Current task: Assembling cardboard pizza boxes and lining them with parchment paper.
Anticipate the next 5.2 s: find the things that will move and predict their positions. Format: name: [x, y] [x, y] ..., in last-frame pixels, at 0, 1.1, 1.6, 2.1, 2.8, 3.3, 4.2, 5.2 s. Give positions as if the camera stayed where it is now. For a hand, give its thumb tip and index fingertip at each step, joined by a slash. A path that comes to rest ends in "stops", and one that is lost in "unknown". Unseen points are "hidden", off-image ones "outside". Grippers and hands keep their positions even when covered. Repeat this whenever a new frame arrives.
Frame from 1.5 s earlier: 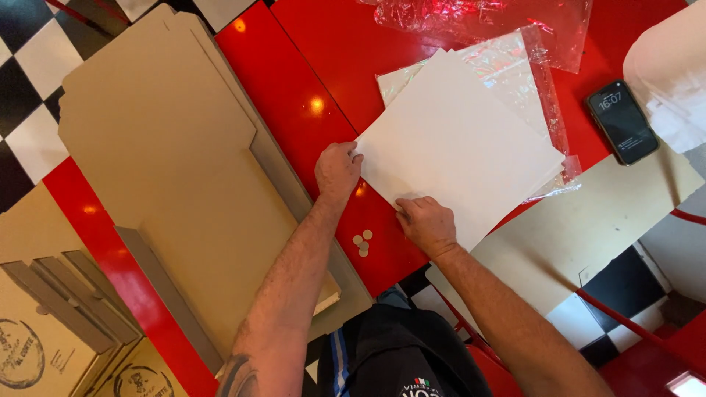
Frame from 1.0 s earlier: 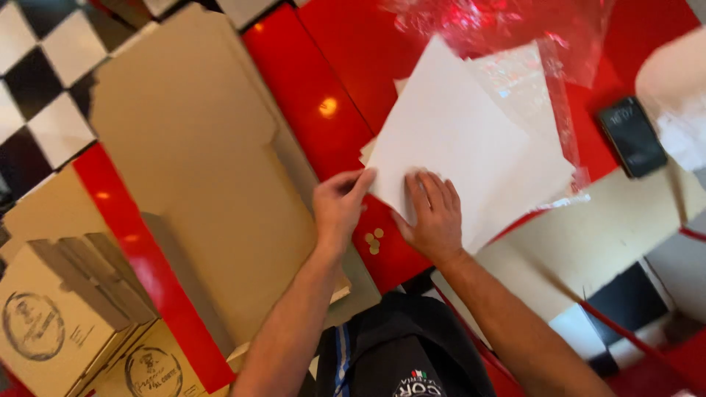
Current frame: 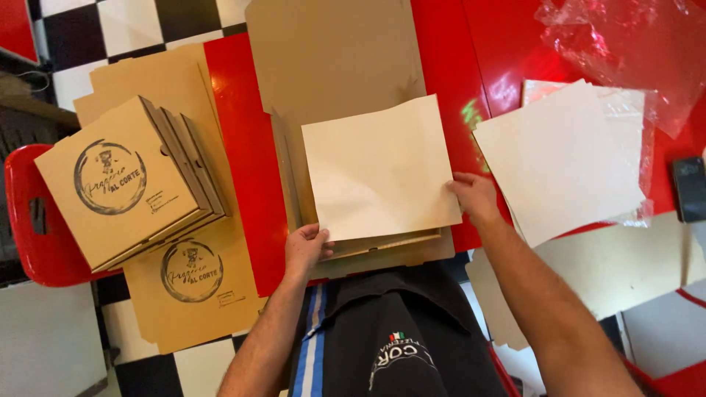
white parchment paper sheet: [381, 169] [383, 163] [378, 160] [381, 158] [378, 159] [378, 159] [405, 141] [348, 167]
white parchment paper sheet: hidden hidden hidden hidden hidden hidden [480, 170] [535, 150]
left hand: [325, 230]/[322, 225] [419, 177]/[417, 176] [418, 177]/[416, 178] [416, 177]/[417, 178] [413, 178]/[415, 180] [416, 183]/[418, 180] [344, 171]/[342, 171] [436, 202]/[408, 164]
right hand: [448, 184]/[453, 175] [423, 192]/[420, 180] [422, 191]/[420, 180] [426, 189]/[423, 179] [425, 190]/[423, 181] [421, 190]/[426, 185] [558, 183]/[555, 179] [409, 162]/[405, 166]

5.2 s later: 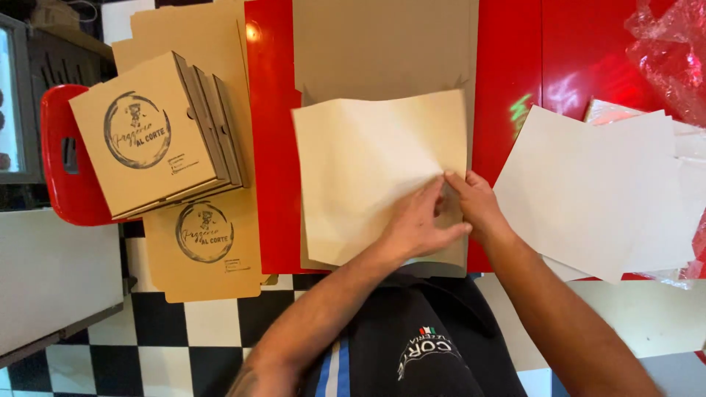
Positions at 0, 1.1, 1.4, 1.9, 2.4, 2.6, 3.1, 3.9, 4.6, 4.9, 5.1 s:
brown cardboard pizza box: [382, 88] [382, 88] [382, 88] [395, 84] [391, 93] [388, 100] [401, 105] [403, 105] [403, 134] [414, 204] [408, 163]
white parchment paper sheet: [381, 176] [388, 178] [394, 174] [393, 188] stops
left hand: [464, 227]/[443, 178] [380, 209]/[382, 168] [387, 203]/[390, 168] [339, 109]/[335, 107] [312, 62]/[289, 45] [311, 57]/[295, 47] [330, 66]/[324, 47] [312, 110]/[322, 103] [338, 143]/[333, 128] [317, 134]/[315, 122] [299, 148]/[297, 132]
right hand: [443, 173]/[437, 175] [448, 174]/[446, 173] [463, 159]/[481, 136] [451, 101]/[460, 93] [472, 65]/[480, 62] [470, 60]/[482, 47] [479, 59]/[505, 44] [492, 107]/[479, 98] [465, 137]/[474, 116] [481, 153]/[478, 137] [502, 145]/[495, 113]

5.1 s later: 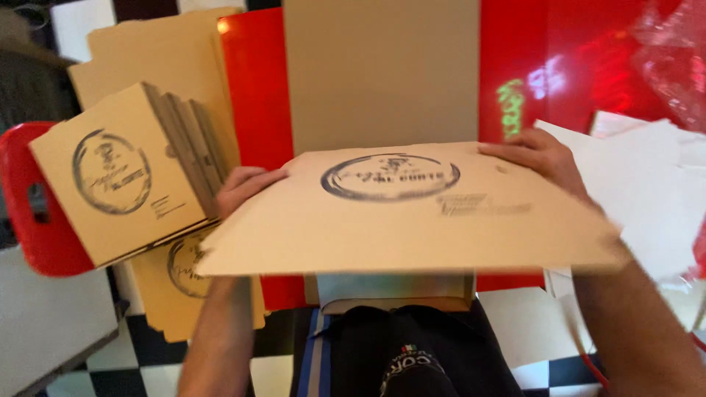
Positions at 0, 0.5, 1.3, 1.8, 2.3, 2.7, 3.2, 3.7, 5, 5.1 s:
brown cardboard pizza box: [403, 215] [394, 257] [376, 271] [378, 239] [377, 209] [353, 210] [261, 208] [87, 219] [111, 207] [111, 207]
brown cardboard pizza box: [384, 99] [384, 99] [384, 99] [384, 99] [384, 99] [384, 99] [384, 99] [384, 99] [389, 155] [389, 160]
left hand: [283, 195]/[280, 177] [266, 233]/[272, 208] [297, 335]/[284, 277] [327, 326]/[304, 247] [340, 275]/[323, 236] [305, 251]/[294, 236] [225, 267]/[218, 246] [101, 272]/[96, 266] [311, 206]/[293, 195] [308, 207]/[294, 193]
right hand: [496, 177]/[487, 144] [483, 205]/[482, 189] [455, 283]/[449, 226] [456, 321]/[465, 228] [449, 265]/[453, 222] [425, 251]/[443, 225] [379, 232]/[375, 222] [333, 256]/[333, 250] [464, 205]/[483, 186] [471, 207]/[484, 190]

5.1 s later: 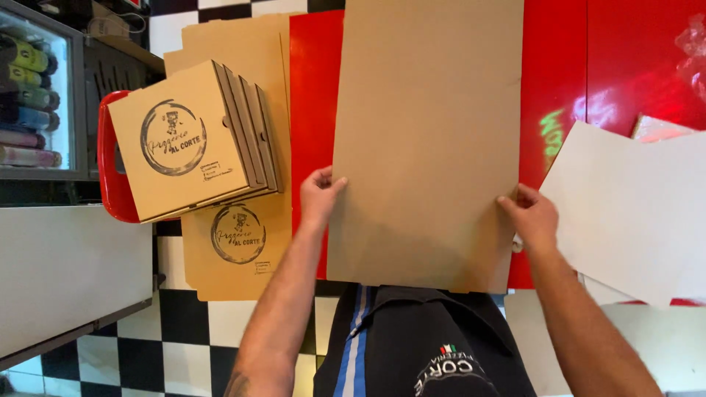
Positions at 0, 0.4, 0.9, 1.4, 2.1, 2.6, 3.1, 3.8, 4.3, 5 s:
brown cardboard pizza box: [428, 124] [416, 111] [430, 146] [423, 158] [420, 161] [420, 158] [418, 155] [416, 152] [417, 140] [437, 113]
left hand: [343, 180]/[332, 169] [346, 182]/[340, 149] [324, 223]/[341, 215] [320, 238]/[335, 232] [344, 245]/[357, 236] [348, 255]/[360, 234] [354, 243]/[374, 230] [367, 249]/[362, 243] [364, 247]/[367, 242] [381, 260]/[375, 250]
right hand: [501, 200]/[516, 187] [478, 192]/[490, 164] [497, 255]/[484, 233] [501, 261]/[479, 250] [486, 266]/[468, 248] [479, 279]/[468, 243] [471, 250]/[478, 233] [451, 253]/[454, 245] [445, 257]/[448, 248] [536, 249]/[533, 255]

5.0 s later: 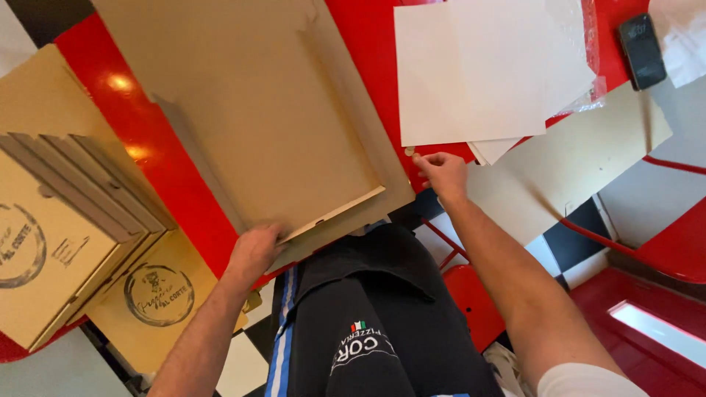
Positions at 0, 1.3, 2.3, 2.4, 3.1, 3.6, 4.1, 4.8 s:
brown cardboard pizza box: [243, 83] [194, 80] stops
white parchment paper sheet: [472, 72] [459, 50] [303, 142] [292, 155] [281, 149] [344, 176] [301, 171] [309, 159]
left hand: [288, 246]/[280, 239] [354, 179]/[349, 174] [207, 178]/[214, 182] [200, 179]/[207, 187] [196, 175]/[192, 172] [160, 278]/[159, 273] [203, 237]/[204, 233] [249, 203]/[254, 197]
right hand: [415, 155]/[419, 161] [493, 89]/[499, 96] [370, 171]/[371, 170] [355, 172]/[368, 173] [342, 164]/[351, 160] [344, 121]/[346, 117] [336, 138]/[339, 134] [336, 130]/[355, 125]

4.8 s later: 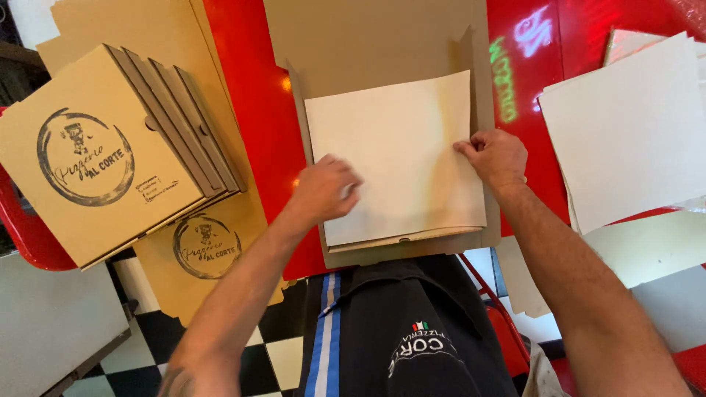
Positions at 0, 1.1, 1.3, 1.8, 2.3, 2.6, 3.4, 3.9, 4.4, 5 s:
brown cardboard pizza box: [381, 68] [365, 59] [364, 65] [366, 83] [364, 85] [369, 97] [402, 178] [391, 126] [390, 211] [384, 135]
white parchment paper sheet: [395, 160] [382, 188] [382, 188] [382, 188] [382, 188] [382, 188] [382, 188] [382, 188] hidden hidden
left hand: [352, 192]/[355, 187] [302, 80]/[303, 96] [295, 65]/[285, 64] [279, 37]/[262, 5] [270, 58]/[271, 65] [292, 110]/[289, 90] [298, 104]/[302, 92] [269, 129]/[268, 101] [304, 265]/[294, 215] [329, 244]/[310, 172]
right hand: [456, 147]/[473, 148] [417, 67]/[427, 68] [425, 33]/[431, 28] [431, 12]/outside [457, 20]/[442, 26] [443, 88]/[441, 63] [453, 89]/[448, 76] [507, 96]/[487, 59] [478, 232]/[475, 181] [458, 231]/[459, 154]

